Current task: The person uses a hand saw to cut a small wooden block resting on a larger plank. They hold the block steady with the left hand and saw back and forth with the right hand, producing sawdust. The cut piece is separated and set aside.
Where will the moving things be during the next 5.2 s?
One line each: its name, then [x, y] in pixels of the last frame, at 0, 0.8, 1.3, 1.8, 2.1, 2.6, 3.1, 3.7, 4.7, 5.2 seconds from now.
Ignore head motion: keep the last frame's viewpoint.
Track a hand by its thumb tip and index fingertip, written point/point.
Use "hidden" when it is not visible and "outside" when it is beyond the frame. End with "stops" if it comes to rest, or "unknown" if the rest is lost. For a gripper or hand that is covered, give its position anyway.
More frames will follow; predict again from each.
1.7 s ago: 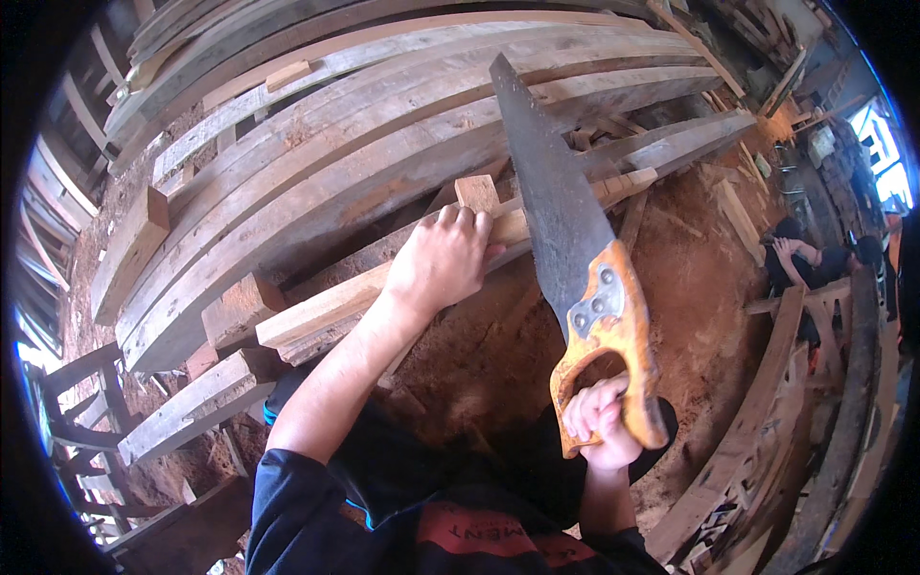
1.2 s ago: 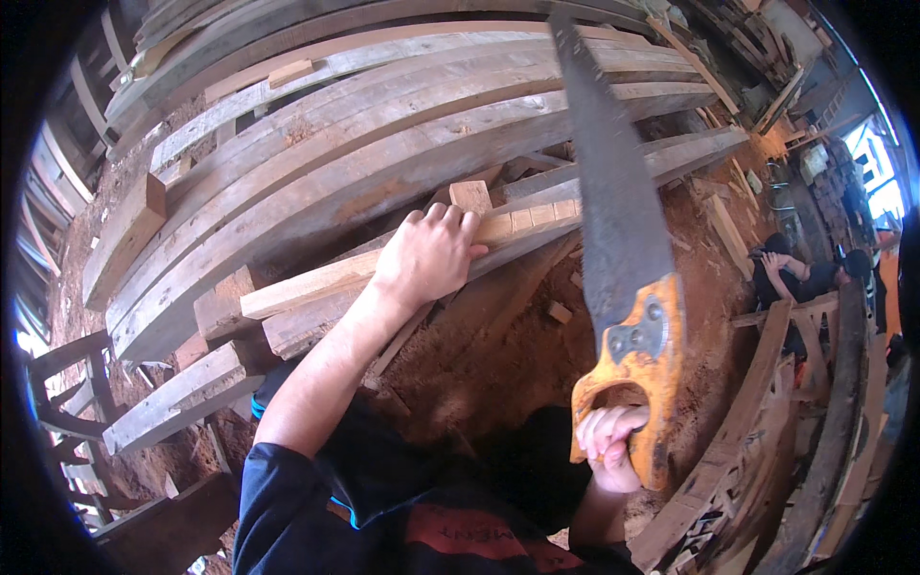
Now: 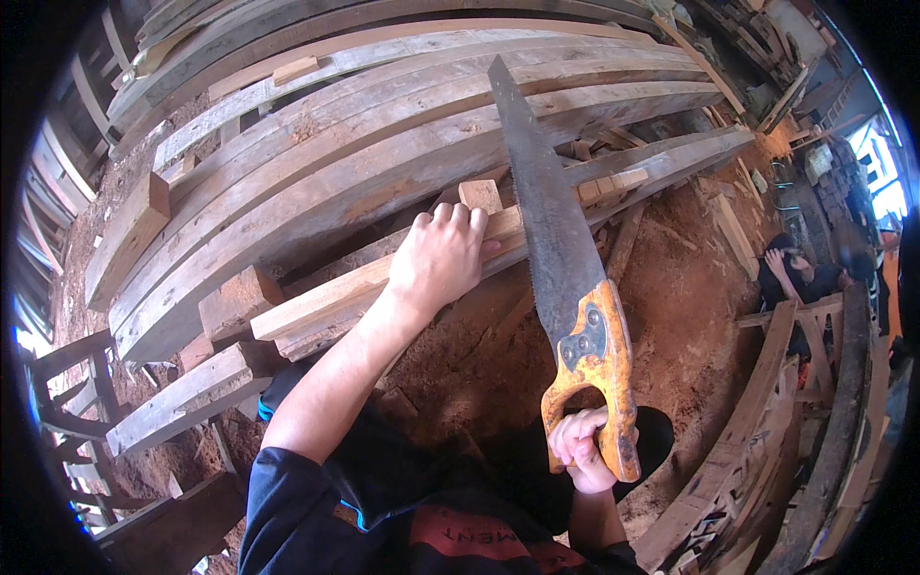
hand saw with orange handle: [566, 269] [557, 270] [554, 271] [552, 278] [551, 239] [553, 236] [551, 232] [551, 236] [555, 235] [560, 216]
long pale notched wooden block: [502, 226] [498, 226] [491, 226] [493, 231] [495, 236] [499, 238] [499, 234] [495, 237] [496, 243] [507, 223]
left hand: [491, 243]/[466, 225] [490, 243]/[466, 221] [487, 248]/[453, 230] [487, 251]/[454, 232] [490, 254]/[459, 235] [496, 260]/[462, 236] [494, 255]/[463, 231] [489, 257]/[461, 238] [481, 269]/[464, 243] [508, 242]/[475, 225]
right hand: [565, 447]/[580, 431] [557, 442]/[562, 440] [549, 440]/[553, 433] [531, 455]/[548, 453] [537, 396]/[546, 394] [527, 401]/[537, 395] [535, 387]/[541, 392] [527, 398]/[533, 394] [556, 400]/[562, 406] [558, 374]/[560, 380]

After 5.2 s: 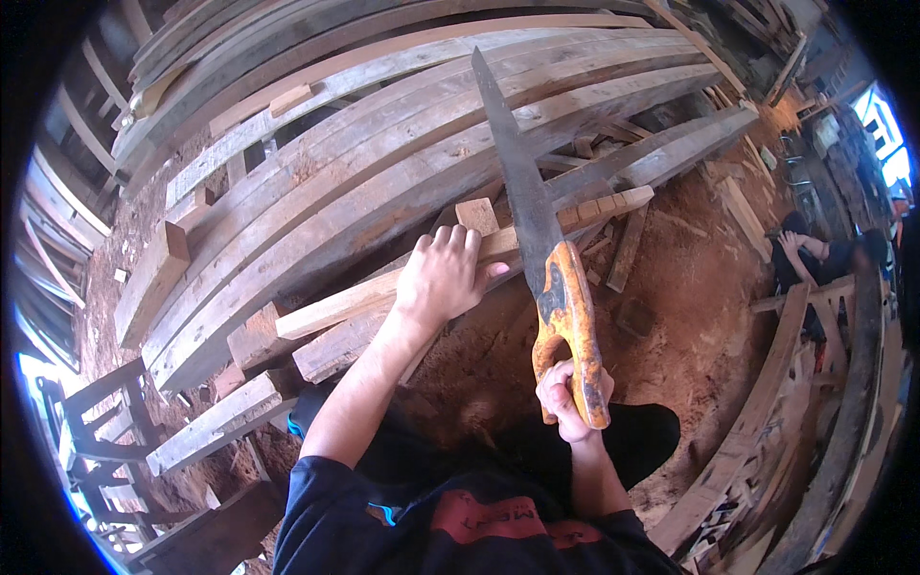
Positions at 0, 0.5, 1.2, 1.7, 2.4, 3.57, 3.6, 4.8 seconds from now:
hand saw with orange handle: [542, 237] [582, 252] [552, 276] [555, 279] [557, 250] [562, 290] [560, 288] [588, 298]
long pale notched wooden block: [496, 244] [496, 241] [498, 241] [499, 241] [507, 232] [504, 223] [502, 223] [496, 214]
left hand: [498, 263]/[467, 248] [495, 258]/[467, 248] [499, 257]/[471, 246] [499, 258]/[471, 245] [508, 247]/[480, 238] [495, 244]/[467, 235] [494, 242]/[466, 234] [485, 228]/[455, 221]
right hand: [546, 386]/[551, 391] [578, 441]/[585, 424] [550, 437]/[559, 432] [555, 440]/[560, 430] [567, 389]/[566, 392] [552, 452]/[565, 446] [547, 442]/[563, 438] [586, 479]/[593, 463]

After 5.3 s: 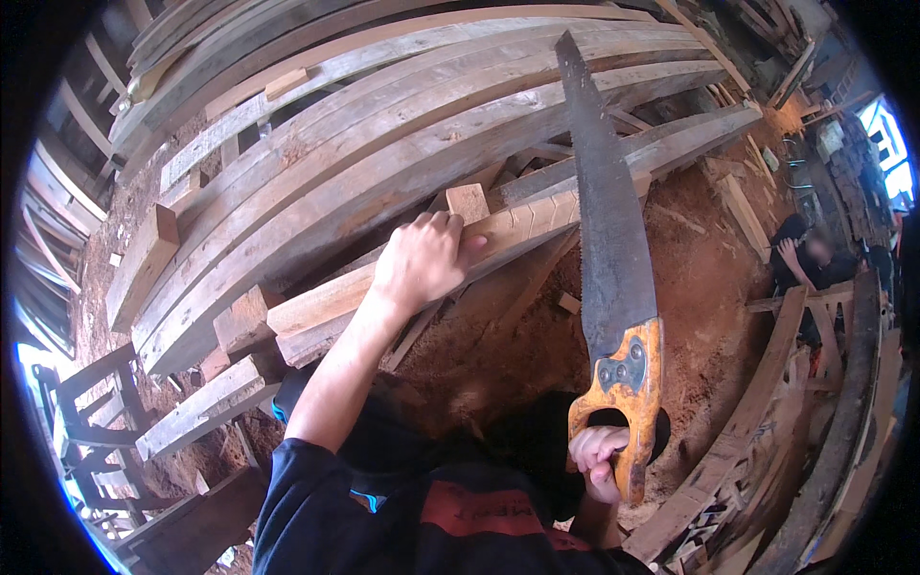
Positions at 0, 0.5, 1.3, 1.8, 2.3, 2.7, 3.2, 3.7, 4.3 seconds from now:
hand saw with orange handle: [618, 280] [589, 284] [561, 269] [553, 270] [550, 233] [563, 309] [561, 291] stops
left hand: [478, 239]/[450, 231] [502, 260]/[476, 229] [504, 254]/[470, 231] stops
right hand: [587, 472]/[600, 455] [569, 463]/[585, 445] [547, 440]/[561, 427] [544, 425]/[552, 426] [538, 377]/[548, 379] [549, 477]/[562, 461] [549, 458]/[563, 442] stops

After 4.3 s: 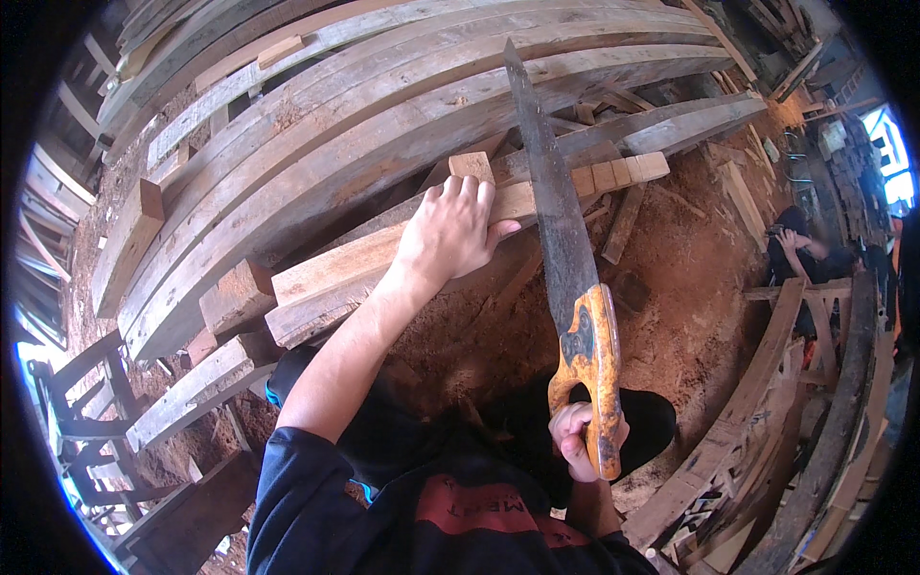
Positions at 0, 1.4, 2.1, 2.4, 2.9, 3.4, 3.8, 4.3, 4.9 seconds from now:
hand saw with orange handle: [571, 264] [575, 274] [575, 258] [552, 228] [561, 221] [572, 259] [559, 226] [571, 270] [575, 288]
right hand: [554, 442]/[570, 425] [563, 442]/[572, 431] [548, 421]/[561, 414] [533, 393]/[547, 386] [540, 391]/[553, 387] [552, 417]/[561, 411] [540, 396]/[552, 388] [552, 421]/[568, 424] [556, 425]/[569, 434]

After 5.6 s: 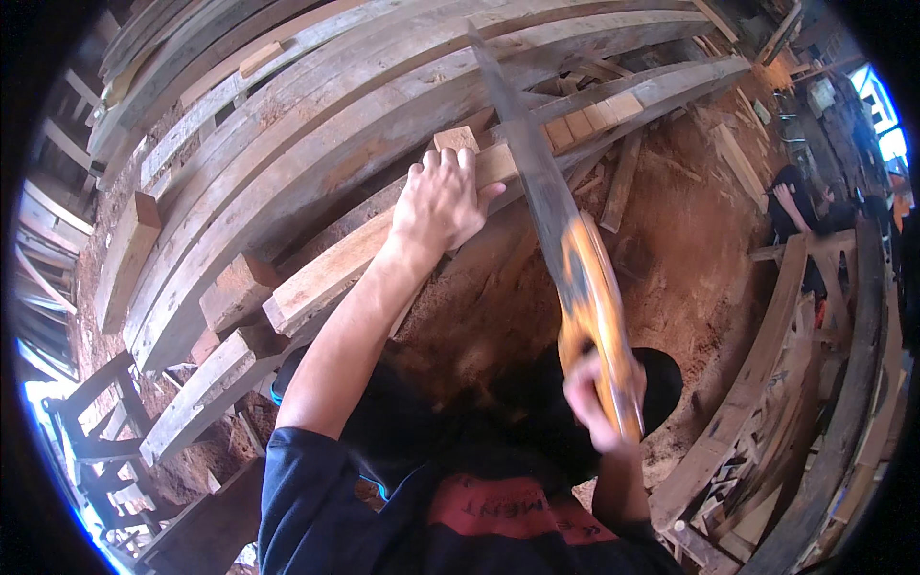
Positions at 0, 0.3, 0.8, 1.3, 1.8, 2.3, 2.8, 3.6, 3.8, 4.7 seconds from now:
hand saw with orange handle: [561, 223] [540, 162] [551, 215] [558, 214] [534, 154] [558, 221] [567, 253] [549, 232] [569, 222] [600, 141]
right hand: [562, 384]/[578, 388] [544, 316]/[561, 323] [553, 351]/[571, 363] [555, 351]/[566, 354] [537, 305]/[550, 315] [550, 372]/[562, 372] [558, 405]/[567, 403] [559, 397]/[575, 388] [600, 392]/[608, 376] [622, 304]/[627, 292]

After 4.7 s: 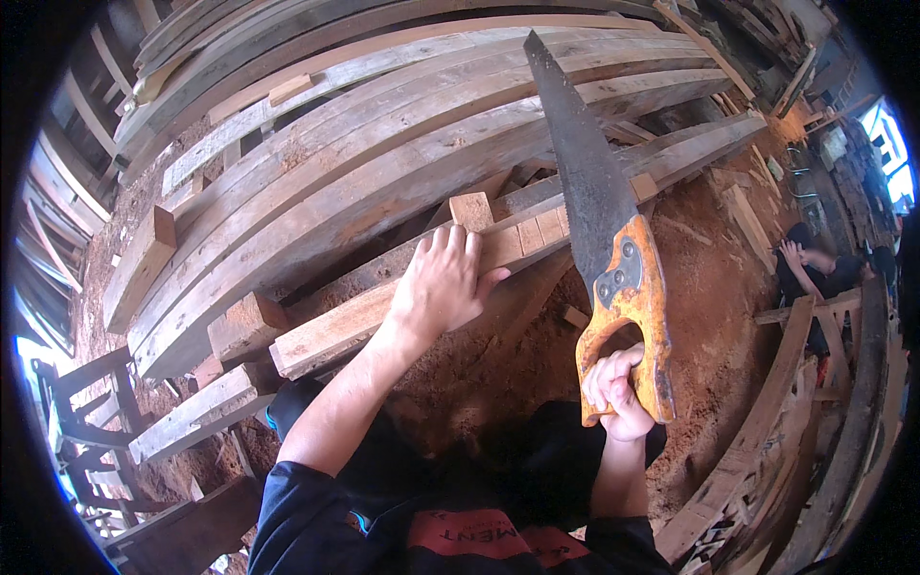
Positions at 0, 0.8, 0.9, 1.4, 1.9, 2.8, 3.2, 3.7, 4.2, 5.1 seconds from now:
hand saw with orange handle: [607, 226] [689, 260] [691, 263] [666, 256] [659, 253] [625, 252] [597, 249] [561, 260] [545, 272] [537, 272]
left hand: [504, 272]/[466, 242] [483, 291]/[478, 246] [481, 288]/[495, 237] [475, 287]/[493, 240] [477, 288]/[489, 240] [474, 276]/[459, 243] [488, 271]/[469, 239] [484, 274]/[462, 241] [473, 279]/[451, 249] [495, 275]/[452, 249]
right hand: [612, 388]/[619, 375] [676, 442]/[669, 425] [680, 442]/[672, 428] [674, 421]/[664, 409] [670, 417]/[661, 406] [636, 417]/[635, 404] [596, 435]/[611, 415] [562, 437]/[577, 421] [532, 428]/[536, 439] [525, 427]/[528, 427]

